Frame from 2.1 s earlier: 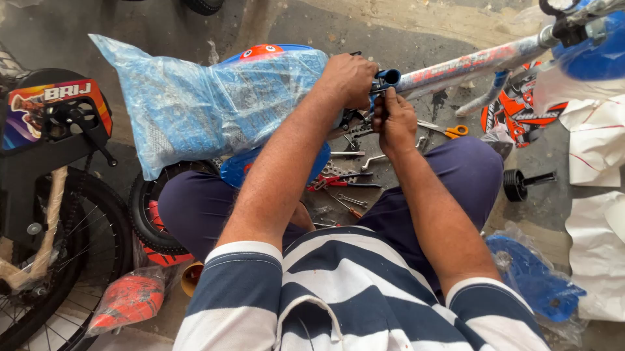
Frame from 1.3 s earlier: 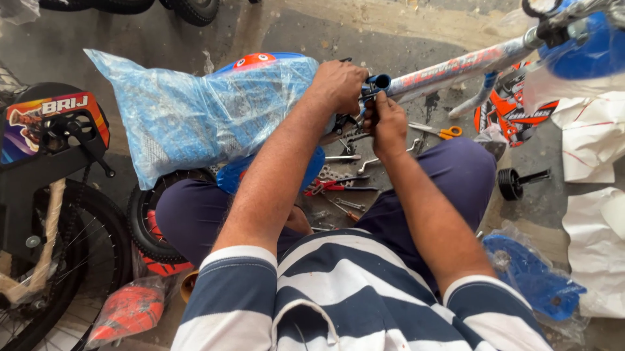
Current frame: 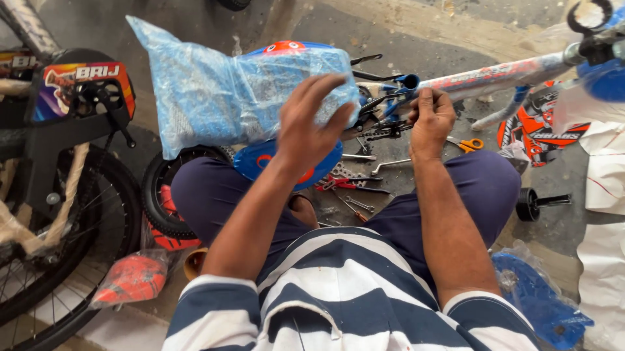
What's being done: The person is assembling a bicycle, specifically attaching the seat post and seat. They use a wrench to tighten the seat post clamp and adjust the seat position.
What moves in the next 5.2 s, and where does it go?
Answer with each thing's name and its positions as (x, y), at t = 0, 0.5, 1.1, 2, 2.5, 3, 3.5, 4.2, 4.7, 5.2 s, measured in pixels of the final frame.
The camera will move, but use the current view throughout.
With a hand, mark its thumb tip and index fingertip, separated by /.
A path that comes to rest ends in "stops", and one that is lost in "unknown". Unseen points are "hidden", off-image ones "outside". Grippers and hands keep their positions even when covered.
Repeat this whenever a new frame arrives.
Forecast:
blue children's bicycle frame with wrapped carrier: (405, 96) (392, 97) (389, 100) (390, 100) (399, 102) (402, 102) (397, 102) (375, 90) (388, 77) (375, 86)
left hand: (351, 108)/(341, 83) (234, 131)/(178, 125) (233, 131)/(192, 124) (214, 142)/(208, 133) (213, 151)/(190, 138) (199, 159)/(186, 141) (236, 133)/(216, 119) (194, 87)/(165, 61) (170, 130)/(161, 122) (265, 195)/(259, 188)
right hand: (426, 87)/(420, 93) (403, 90)/(409, 88) (402, 91)/(411, 86) (405, 92)/(412, 88) (425, 96)/(427, 92) (434, 93)/(439, 91) (389, 90)/(401, 83) (367, 81)/(382, 74) (380, 100)/(396, 69) (387, 117)/(405, 79)

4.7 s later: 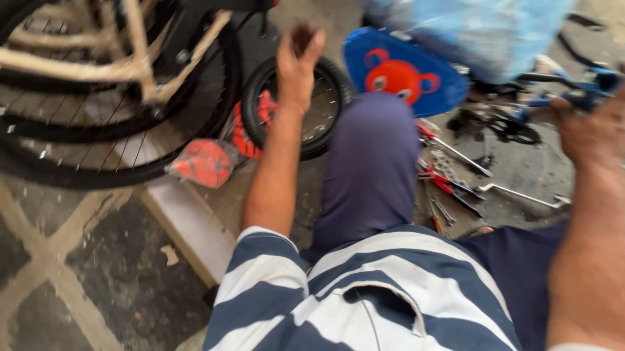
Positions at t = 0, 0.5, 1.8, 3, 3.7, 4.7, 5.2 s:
blue children's bicycle frame with wrapped carrier: (586, 93) (548, 97) (550, 99) (593, 97) stops
plastic-wrapped red bicycle seat with backrest: (213, 156) (213, 156) (213, 156) hidden outside outside outside
left hand: (319, 39)/(311, 27) (354, 150)/(350, 141) (251, 96)/(245, 93) (384, 159)/(379, 124) outside outside (588, 24)/outside
right hand: (544, 115)/(595, 89) (528, 137)/(584, 106) (542, 124)/(594, 88) outside outside outside outside

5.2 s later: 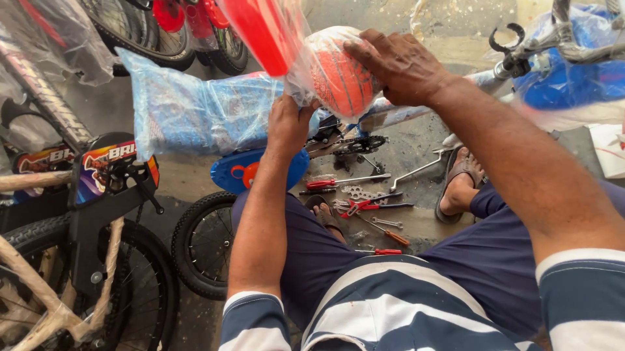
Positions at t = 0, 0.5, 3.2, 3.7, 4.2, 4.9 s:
plastic-wrapped red bicycle seat with backrest: (327, 68) (326, 71) hidden hidden (343, 67) (296, 67)
left hand: (317, 102)/(302, 87) (319, 110)/(309, 104) unknown
right hand: (385, 82)/(347, 45) (390, 83)/(343, 47) (371, 215)/(368, 214) (404, 193)/(401, 187) outside (443, 278)/(445, 277)

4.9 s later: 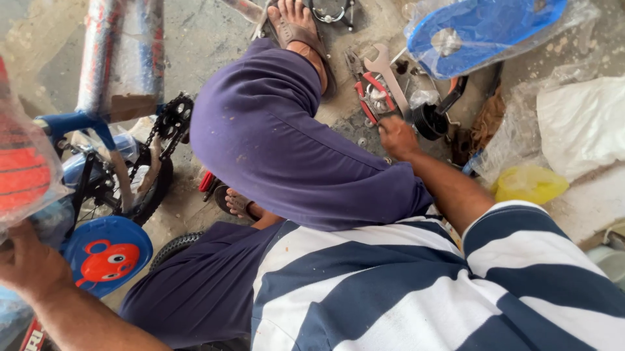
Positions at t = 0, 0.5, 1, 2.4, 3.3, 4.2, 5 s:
plastic-wrapped red bicycle seat with backrest: (19, 161) (42, 135) outside outside outside outside (29, 181)
left hand: (21, 227)/(31, 223) (88, 180)/(83, 183) (24, 201)/(7, 198) (24, 210)/(7, 206) (23, 212)/(6, 209) (23, 214)/outside (38, 206)/(22, 220)
right hand: (381, 130)/(382, 126) (349, 72)/(353, 67) unknown

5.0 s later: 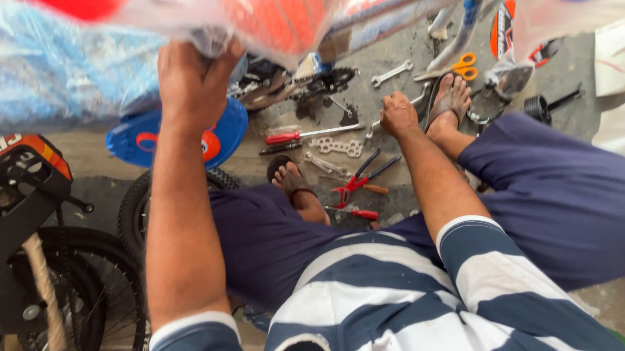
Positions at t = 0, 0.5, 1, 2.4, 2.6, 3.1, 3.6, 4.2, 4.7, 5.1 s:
plastic-wrapped red bicycle seat with backrest: (259, 21) (233, 11) outside outside outside outside outside stops
silver open-ended wrench: (392, 73) (368, 98) hidden (316, 28) hidden hidden hidden hidden hidden hidden
left hand: (240, 44)/(212, 42) (211, 76)/(209, 63) (221, 43)/(198, 28) (226, 34)/(210, 25) (227, 39)/(209, 32) (225, 36)/(206, 24) (223, 40)/(201, 21) (225, 35)/(205, 20) (225, 35)/(209, 25) (223, 36)/(203, 23)
right hand: (382, 112)/(385, 105) (378, 97)/(376, 92) (335, 97)/(326, 95) (323, 39)/(319, 31) (315, 35)/(310, 27) (313, 42)/(312, 35) (295, 54)/(291, 53) (315, 34)/(316, 32) (315, 28)/(314, 23) (300, 54)/(300, 59)

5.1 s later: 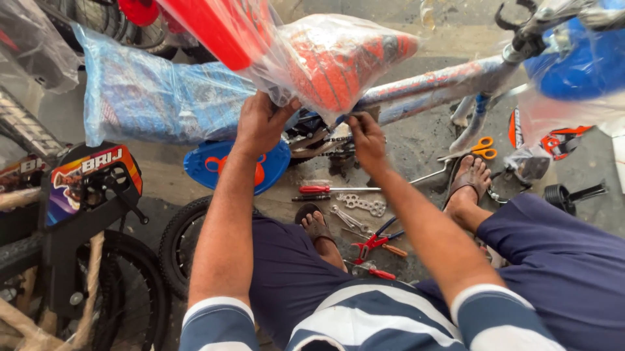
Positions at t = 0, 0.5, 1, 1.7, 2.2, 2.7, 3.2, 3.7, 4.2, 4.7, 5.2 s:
blue children's bicycle frame with wrapped carrier: (363, 102) (374, 112) (380, 114) (379, 111) (374, 110) (370, 109) (359, 109) (360, 116) (356, 109) (354, 112) (358, 110)
plastic-wrapped red bicycle seat with backrest: (322, 60) (326, 62) (325, 65) (330, 65) (323, 68) (322, 68) (101, 94) (186, 82) (236, 68) (250, 87) (244, 89)
silver open-ended wrench: hidden (388, 83) (386, 85) (386, 88) (386, 87) (387, 88) (389, 93) (395, 102) (392, 100) (370, 105) (362, 111)
left hand: (299, 101)/(286, 90) (308, 107)/(284, 85) (350, 126)/(335, 119) (327, 119)/(321, 110) (331, 122)/(330, 106) (329, 93)/(333, 72) (162, 150)/(130, 125) (226, 129)/(217, 112) (265, 108)/(256, 91) (265, 113)/(255, 94) (267, 118)/(254, 98)
right hand: (351, 119)/(350, 122) (384, 90)/(387, 79) (383, 91)/(386, 81) (383, 93)/(385, 84) (383, 93)/(386, 81) (384, 94)/(387, 82) (388, 101)/(393, 88) (389, 106)/(392, 91) (389, 108)/(391, 94) (378, 105)/(376, 108) (375, 111)/(374, 110)

